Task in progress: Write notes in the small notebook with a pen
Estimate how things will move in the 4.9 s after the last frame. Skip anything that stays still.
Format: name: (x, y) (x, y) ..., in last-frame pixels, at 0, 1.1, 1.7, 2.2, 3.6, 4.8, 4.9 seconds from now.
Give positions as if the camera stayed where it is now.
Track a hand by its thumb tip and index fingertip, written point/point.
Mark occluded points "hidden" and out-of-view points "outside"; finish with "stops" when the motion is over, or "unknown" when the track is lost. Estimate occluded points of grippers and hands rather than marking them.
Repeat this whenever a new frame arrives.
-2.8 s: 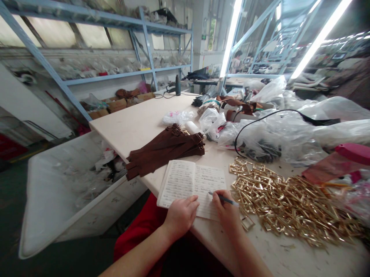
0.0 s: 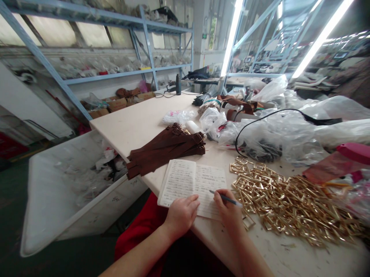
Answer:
right hand: (216, 194)/(217, 196) (216, 194)/(216, 197) (216, 194)/(215, 196) (219, 193)/(219, 197) (223, 192)/(223, 196) stops

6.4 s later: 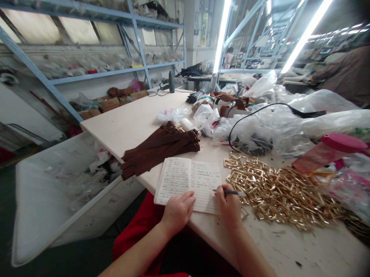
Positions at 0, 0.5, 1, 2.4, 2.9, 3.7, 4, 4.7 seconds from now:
dark grey pen: (229, 192) (227, 192) (229, 191) (219, 194) (224, 192) (230, 191) stops
right hand: (220, 187)/(218, 191) (218, 186)/(217, 190) (218, 186)/(218, 190) (209, 191)/(210, 191) (215, 188)/(215, 189) (220, 186)/(220, 190) stops

